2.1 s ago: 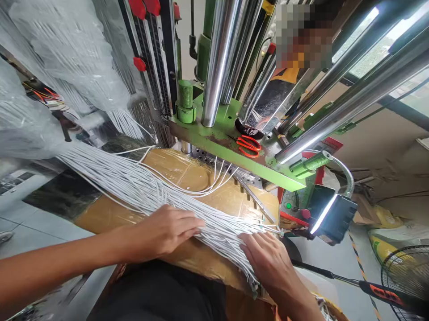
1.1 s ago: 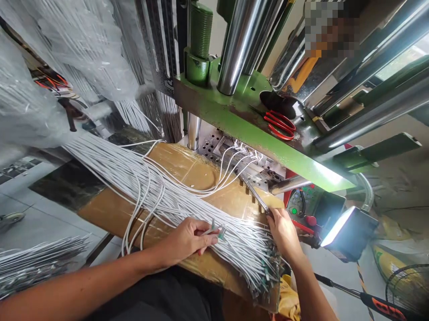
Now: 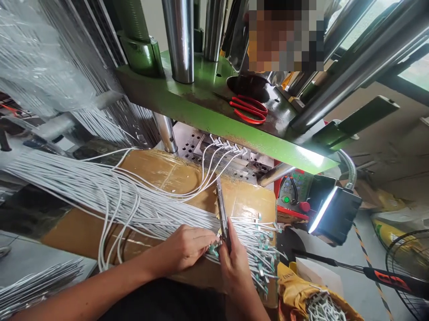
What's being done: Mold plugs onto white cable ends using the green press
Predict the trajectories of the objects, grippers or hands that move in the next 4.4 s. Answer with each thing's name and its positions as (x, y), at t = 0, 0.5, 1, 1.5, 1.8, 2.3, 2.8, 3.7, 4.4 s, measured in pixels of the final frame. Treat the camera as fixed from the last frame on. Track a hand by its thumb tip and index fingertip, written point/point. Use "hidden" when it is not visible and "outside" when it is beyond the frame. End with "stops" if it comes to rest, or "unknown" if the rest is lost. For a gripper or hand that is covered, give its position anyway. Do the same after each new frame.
long metal fixture bar: (223, 214) (223, 214) (223, 216) (223, 215) (223, 215) (225, 213) (225, 214) (225, 213) (234, 218)
small bunch of white cables: (191, 248) (183, 238) (185, 240) (185, 240) (185, 240) (183, 233) (184, 232) (183, 232) (184, 224)
left hand: (208, 245)/(219, 247) (206, 230)/(209, 236) (198, 229)/(218, 228) (199, 229)/(217, 227) (199, 229)/(216, 227) (208, 207)/(212, 207) (206, 209)/(214, 212) (205, 208)/(214, 212) (205, 193)/(206, 194)
right hand: (220, 243)/(225, 216) (216, 241)/(226, 218) (215, 241)/(225, 219) (216, 240)/(225, 218) (216, 240)/(225, 217) (219, 239)/(226, 218) (218, 239)/(225, 219) (220, 239)/(225, 217) (233, 245)/(234, 223)

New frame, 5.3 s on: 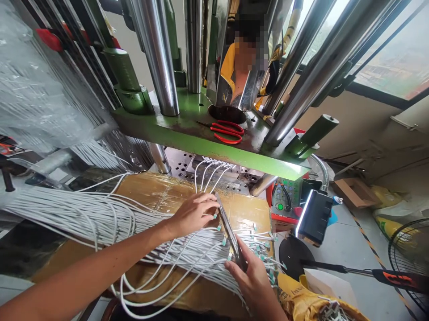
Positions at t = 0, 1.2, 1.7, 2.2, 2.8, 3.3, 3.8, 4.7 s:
long metal fixture bar: (231, 235) (225, 238) (225, 238) (225, 238) (225, 238) (225, 238) (222, 207) (218, 170)
long metal fixture bar: (219, 163) (219, 163) (218, 167) (215, 170) (228, 202) (234, 211) (240, 219) (240, 219)
small bunch of white cables: (203, 185) (187, 181) (179, 180) (171, 168) (171, 222) (85, 170) (129, 162) hidden
small bunch of white cables: (190, 243) (201, 243) (201, 243) (201, 243) (201, 243) (201, 243) (202, 231) (203, 203)
left hand: (210, 215)/(220, 211) (211, 176)/(211, 179) (208, 176)/(210, 178) (195, 167)/(199, 177) (206, 207)/(204, 221) (128, 161)/(132, 170) (132, 139)/(132, 141) (205, 170)/(201, 160)

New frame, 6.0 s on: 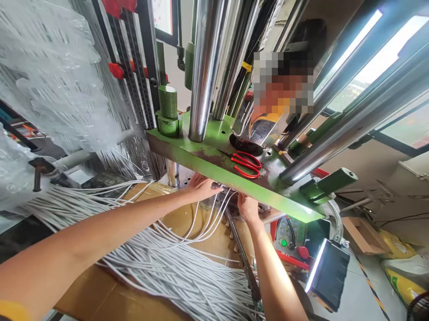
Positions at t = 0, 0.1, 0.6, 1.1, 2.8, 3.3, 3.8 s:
left hand: (220, 186)/(219, 179) (219, 186)/(221, 183) (227, 191)/(229, 189) (210, 185)/(218, 187) unknown
right hand: (238, 192)/(235, 189) (235, 192)/(231, 188) (241, 196)/(234, 190) (244, 201)/(239, 190) unknown

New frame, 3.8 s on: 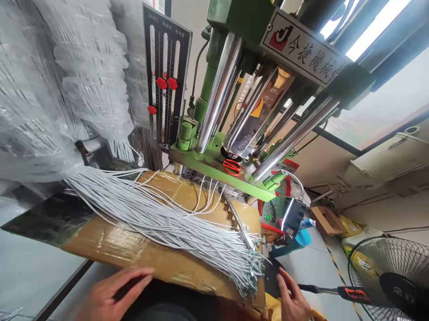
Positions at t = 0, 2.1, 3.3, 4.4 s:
small bunch of white cables: hidden hidden (194, 217) (191, 249)

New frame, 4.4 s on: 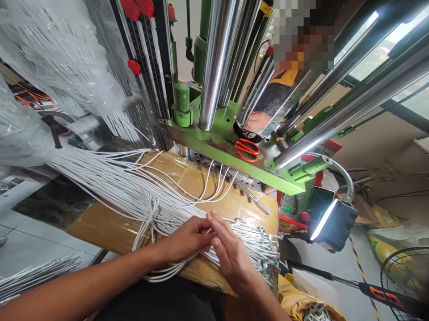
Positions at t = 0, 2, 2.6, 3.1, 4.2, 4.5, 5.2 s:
long metal fixture bar: (252, 197) (234, 212) (234, 213) (236, 215) (237, 214) (237, 214) (240, 215)
small bunch of white cables: (191, 250) (202, 242) (202, 239) (199, 225) (199, 229) (202, 223) (207, 219)
left hand: (222, 239)/(219, 244) (224, 235)/(229, 243) (223, 234)/(231, 238) (225, 213)/(223, 211) (223, 216)/(230, 217) (223, 204)/(219, 202) (232, 206)/(227, 204)
right hand: (223, 235)/(217, 213) (234, 232)/(235, 212) (232, 234)/(233, 212) (227, 232)/(231, 216) (228, 231)/(232, 215) (229, 229)/(233, 214) (234, 233)/(235, 218)

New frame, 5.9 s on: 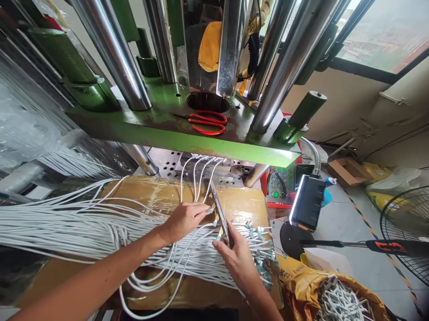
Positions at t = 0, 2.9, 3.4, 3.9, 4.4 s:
long metal fixture bar: (208, 160) hidden (224, 181) (240, 199) (243, 203)
long metal fixture bar: (221, 215) (235, 229) stops
small bunch of white cables: (197, 185) (171, 177) (181, 181) (216, 215) (221, 219)
small bunch of white cables: (184, 239) (197, 232) stops
left hand: (208, 214)/(211, 217) (198, 168)/(201, 172) (204, 178)/(204, 190) (230, 206)/(225, 219) (228, 205)/(225, 218)

